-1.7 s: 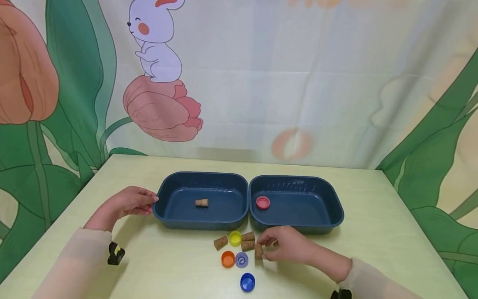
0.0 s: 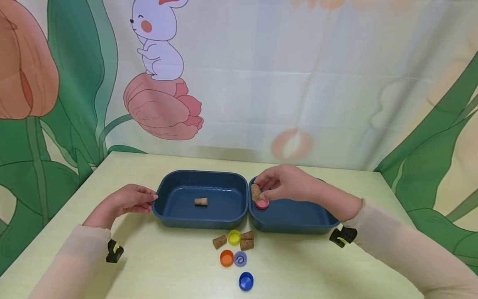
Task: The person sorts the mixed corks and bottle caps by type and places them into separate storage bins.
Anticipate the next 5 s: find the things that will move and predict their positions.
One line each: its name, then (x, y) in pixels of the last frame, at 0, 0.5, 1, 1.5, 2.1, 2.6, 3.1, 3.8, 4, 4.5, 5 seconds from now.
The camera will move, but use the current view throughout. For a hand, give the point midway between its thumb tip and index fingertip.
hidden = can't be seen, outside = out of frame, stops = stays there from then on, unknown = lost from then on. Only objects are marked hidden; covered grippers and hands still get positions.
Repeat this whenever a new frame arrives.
brown cork: (255, 193) (249, 181) (246, 167) (240, 160) (224, 159) (214, 166) (212, 172) (212, 183) (212, 187) (212, 189) (214, 192)
right hand: (252, 187) (246, 175) (242, 164) (236, 158) (222, 157) (213, 162) (209, 167) (210, 178) (209, 180) (209, 184) (210, 188)

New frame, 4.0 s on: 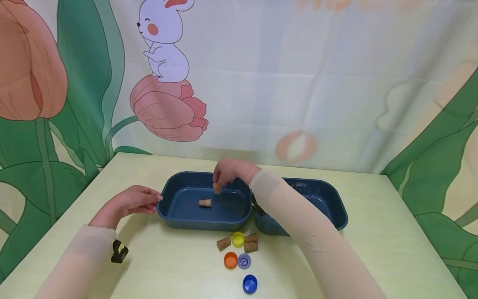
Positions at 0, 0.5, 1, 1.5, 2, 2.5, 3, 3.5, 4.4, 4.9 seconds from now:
right hand: (213, 182) (213, 186) (214, 189) (216, 191) (218, 192) (218, 191) (221, 182) (220, 180) (225, 170) (238, 180)

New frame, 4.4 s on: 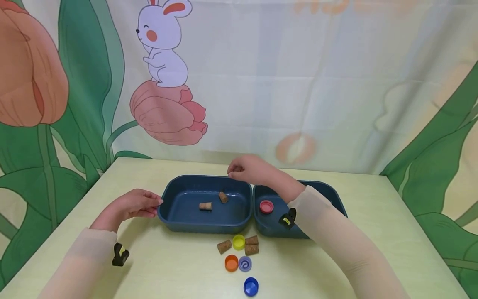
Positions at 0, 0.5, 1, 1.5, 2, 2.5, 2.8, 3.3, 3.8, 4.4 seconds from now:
blue bottle cap: (251, 287) (251, 287) (251, 287) (251, 287) (251, 287) (251, 287) (251, 287) (251, 287) (252, 287) (260, 277)
right hand: (225, 173) (237, 183) (245, 206) (246, 240) (246, 265) (245, 269) (244, 270) (245, 273) (245, 273) (253, 264)

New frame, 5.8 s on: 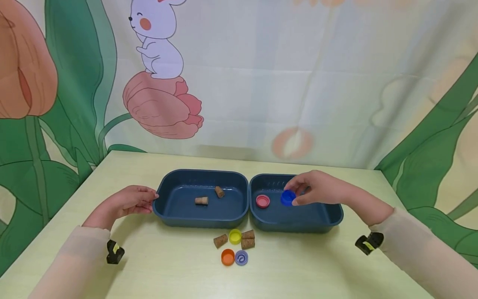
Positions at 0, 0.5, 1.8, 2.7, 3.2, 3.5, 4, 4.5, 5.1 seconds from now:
blue bottle cap: (288, 198) (291, 182) (283, 179) (276, 193) (278, 196) stops
right hand: (278, 193) (282, 177) (273, 175) (267, 186) (269, 189) stops

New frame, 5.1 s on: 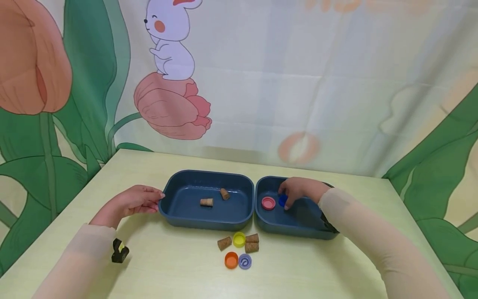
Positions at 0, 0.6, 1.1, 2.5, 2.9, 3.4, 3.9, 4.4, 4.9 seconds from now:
brown cork: (252, 248) (252, 248) (252, 248) (252, 248) (252, 248) (252, 247) (253, 247) (255, 247) (259, 236)
right hand: (271, 195) (275, 190) (273, 181) (254, 231) (253, 236) (251, 237) (250, 237) (253, 237) (257, 228)

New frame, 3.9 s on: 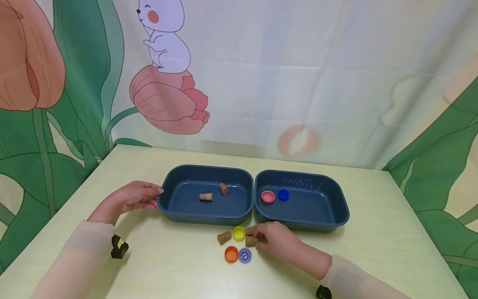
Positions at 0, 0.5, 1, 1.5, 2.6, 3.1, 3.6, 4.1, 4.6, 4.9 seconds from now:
brown cork: (252, 241) (255, 241) (258, 230) (262, 205) (238, 166) (222, 167) (219, 182) (214, 192) (215, 202) (215, 207)
right hand: (250, 232) (253, 231) (256, 223) (259, 199) (238, 162) (223, 161) (218, 175) (215, 183) (215, 192) (214, 196)

